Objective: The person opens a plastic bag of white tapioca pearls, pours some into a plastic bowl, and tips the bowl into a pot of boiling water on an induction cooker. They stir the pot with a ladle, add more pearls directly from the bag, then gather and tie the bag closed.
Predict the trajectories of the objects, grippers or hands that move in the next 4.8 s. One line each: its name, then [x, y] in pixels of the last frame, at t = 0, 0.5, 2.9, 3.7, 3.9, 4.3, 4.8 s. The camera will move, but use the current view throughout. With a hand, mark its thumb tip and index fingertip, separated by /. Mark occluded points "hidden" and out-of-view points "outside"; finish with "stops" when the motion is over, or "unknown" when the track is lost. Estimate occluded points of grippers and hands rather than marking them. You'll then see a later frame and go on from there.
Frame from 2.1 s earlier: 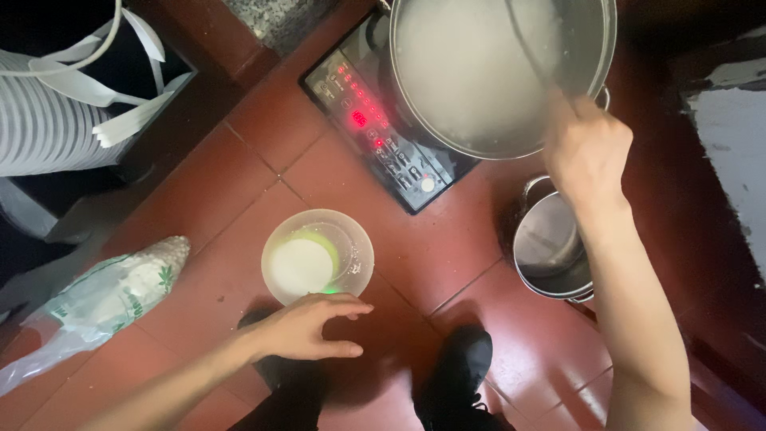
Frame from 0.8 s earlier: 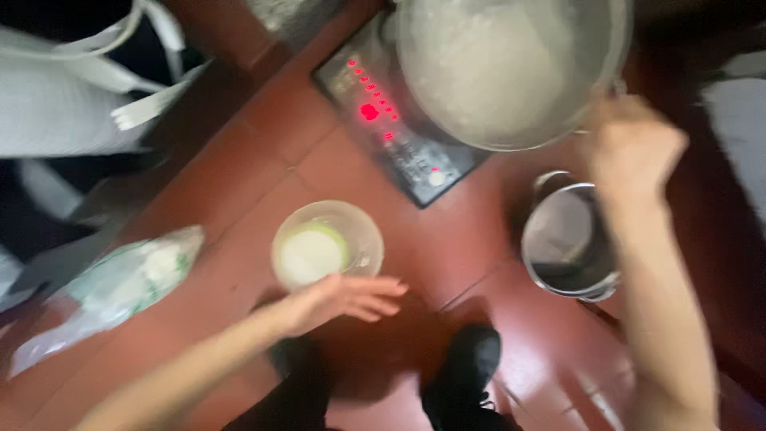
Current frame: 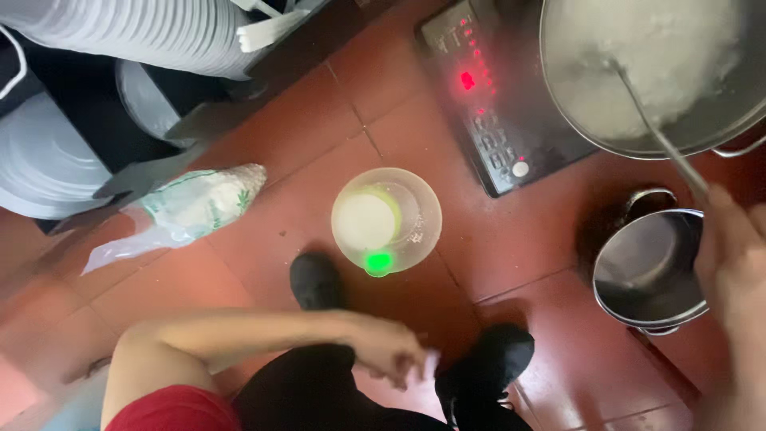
plastic bag of white tapioca pearls: [191, 206] [191, 206] [193, 200] [508, 300] [594, 220] [633, 128] [719, 184]
long-handled metal ladle: [661, 140] hidden hidden [762, 173] stops
left hand: [411, 400]/[411, 386] [363, 386]/[346, 367] [145, 233]/[124, 230] outside unknown

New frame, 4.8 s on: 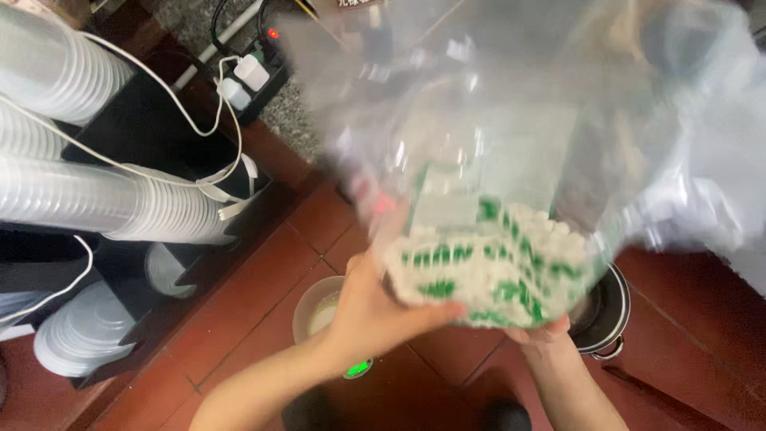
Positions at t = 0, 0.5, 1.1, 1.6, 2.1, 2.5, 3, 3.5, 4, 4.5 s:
plastic bag of white tapioca pearls: [485, 210] [460, 220] [447, 213] [426, 206] [488, 200] [524, 223] [549, 272] [561, 281] [559, 253] [504, 211]
left hand: [460, 312]/[421, 205] [427, 284]/[412, 249] [435, 312]/[423, 247] [397, 250]/[395, 209] [427, 254]/[403, 187] [430, 278]/[391, 189] [458, 313]/[436, 209] [473, 314]/[458, 217] [468, 294]/[450, 207] [443, 261]/[439, 223]
right hand: [559, 319]/[518, 225] [554, 313]/[517, 234] [528, 295]/[501, 229] [540, 383]/[489, 217] [494, 321]/[493, 238] [478, 299]/[491, 223] [491, 307]/[501, 227] [491, 302]/[501, 223] [493, 292]/[503, 214] [497, 292]/[501, 230]

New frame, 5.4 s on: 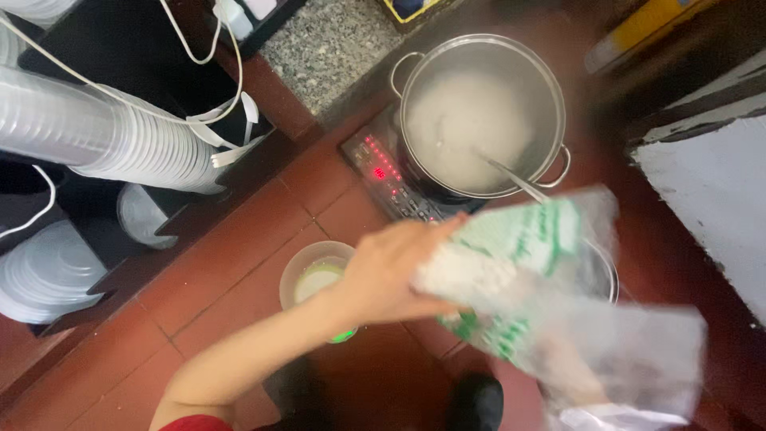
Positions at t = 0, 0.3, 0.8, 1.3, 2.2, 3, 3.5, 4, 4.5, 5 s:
plastic bag of white tapioca pearls: [533, 285] [545, 269] [517, 214] [516, 219] [453, 212] [517, 221] [451, 225] [434, 254] [425, 240] [422, 214]
left hand: [455, 304]/[453, 217] [471, 290]/[457, 201] [455, 248]/[438, 183] [462, 283]/[439, 170] [400, 195]/[450, 187] [448, 297]/[439, 196] [430, 272]/[435, 186] [408, 266]/[395, 196] [370, 245]/[377, 200] [376, 256]/[391, 207]
right hand: [475, 298]/[493, 224] [473, 281]/[488, 212] [483, 284]/[494, 217] [485, 262]/[497, 204] [474, 277]/[481, 251] [477, 274]/[480, 221] [462, 277]/[479, 222] [454, 300]/[474, 232] [426, 325]/[445, 254] [475, 282]/[494, 238]

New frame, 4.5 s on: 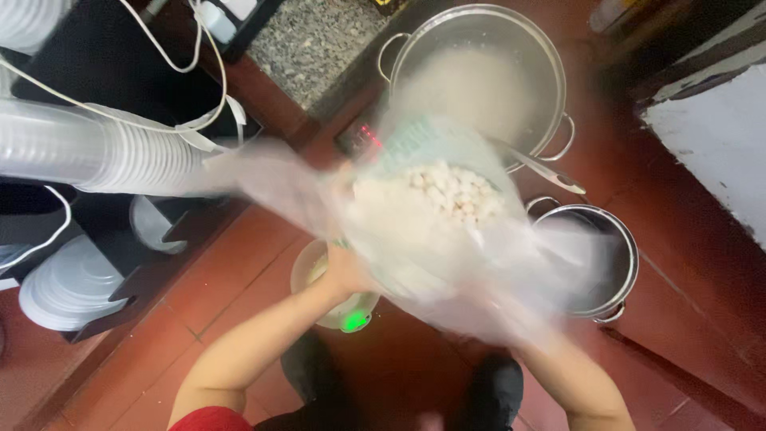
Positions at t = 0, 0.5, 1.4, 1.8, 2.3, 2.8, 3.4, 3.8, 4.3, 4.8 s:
plastic bag of white tapioca pearls: [431, 221] [425, 195] [508, 198] [452, 183] [451, 218] [439, 205] [408, 197] [426, 228] [411, 219] [335, 265]
left hand: [373, 232]/[379, 185] [378, 242]/[392, 192] [475, 277]/[453, 189] [431, 225]/[422, 181] [424, 264]/[390, 202] [417, 258]/[387, 195] [398, 231]/[404, 197] [421, 253]/[401, 192] [392, 251]/[388, 221] [325, 313]/[316, 259]
right hand: [439, 307]/[453, 234] [485, 260]/[503, 214] [547, 245]/[525, 199] [462, 267]/[507, 212] [436, 271]/[455, 220] [427, 283]/[431, 247] [420, 282]/[419, 243] [426, 282]/[427, 242] [409, 290]/[406, 250] [364, 324]/[355, 261]

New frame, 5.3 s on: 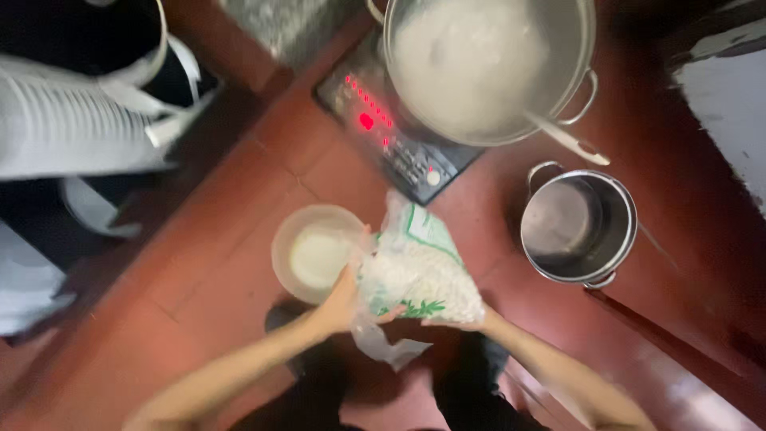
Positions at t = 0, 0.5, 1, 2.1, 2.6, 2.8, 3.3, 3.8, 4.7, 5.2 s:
plastic bag of white tapioca pearls: [413, 273] [469, 267] [422, 298] [419, 306] [414, 305] [408, 304] [415, 273] [399, 231] [413, 277] [407, 274]
left hand: [404, 314]/[373, 226] [391, 336]/[411, 275] [399, 324]/[414, 306] [407, 348]/[420, 328] [403, 321]/[420, 310] [409, 312]/[423, 302] [420, 286]/[428, 267] [414, 237]/[442, 182] [426, 304]/[436, 261] [411, 269]/[417, 260]
right hand: [409, 327]/[396, 285] [534, 217]/[478, 204] [476, 241]/[434, 240] [465, 241]/[416, 238] [464, 237]/[416, 236] [466, 236]/[417, 237] [466, 205]/[417, 205] [477, 173]/[420, 166] [459, 212]/[417, 210] [462, 208]/[418, 204]

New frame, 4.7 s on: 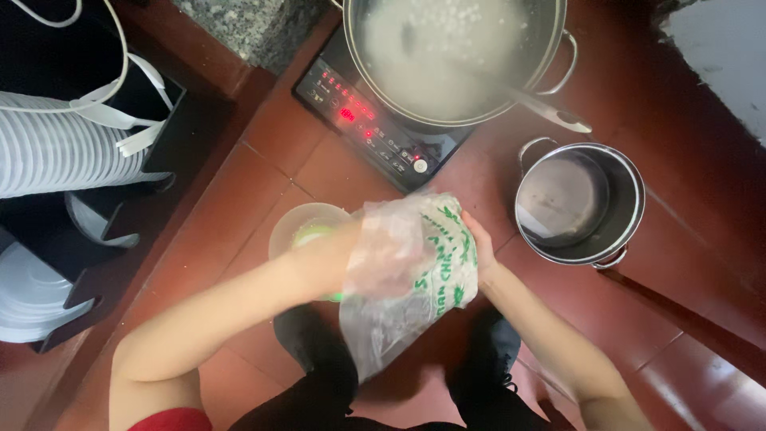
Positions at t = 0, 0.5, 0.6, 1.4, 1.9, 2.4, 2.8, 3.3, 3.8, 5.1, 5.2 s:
left hand: [419, 292]/[428, 247] [406, 257]/[412, 248] [402, 260]/[410, 251] [419, 255]/[424, 252] [424, 268]/[432, 250] [424, 258]/[441, 225] [427, 259]/[446, 223] [415, 279]/[424, 274] [415, 268]/[427, 257] [422, 261]/[431, 251] [420, 262]/[434, 228]
right hand: [456, 196]/[413, 199] [458, 191]/[414, 192] [457, 190]/[412, 190] [460, 195]/[409, 197] [461, 194]/[414, 196] [468, 195]/[415, 195] [470, 196]/[419, 197] [472, 199]/[421, 198] [470, 200]/[421, 199] [465, 204]/[416, 203] [465, 205]/[418, 202]

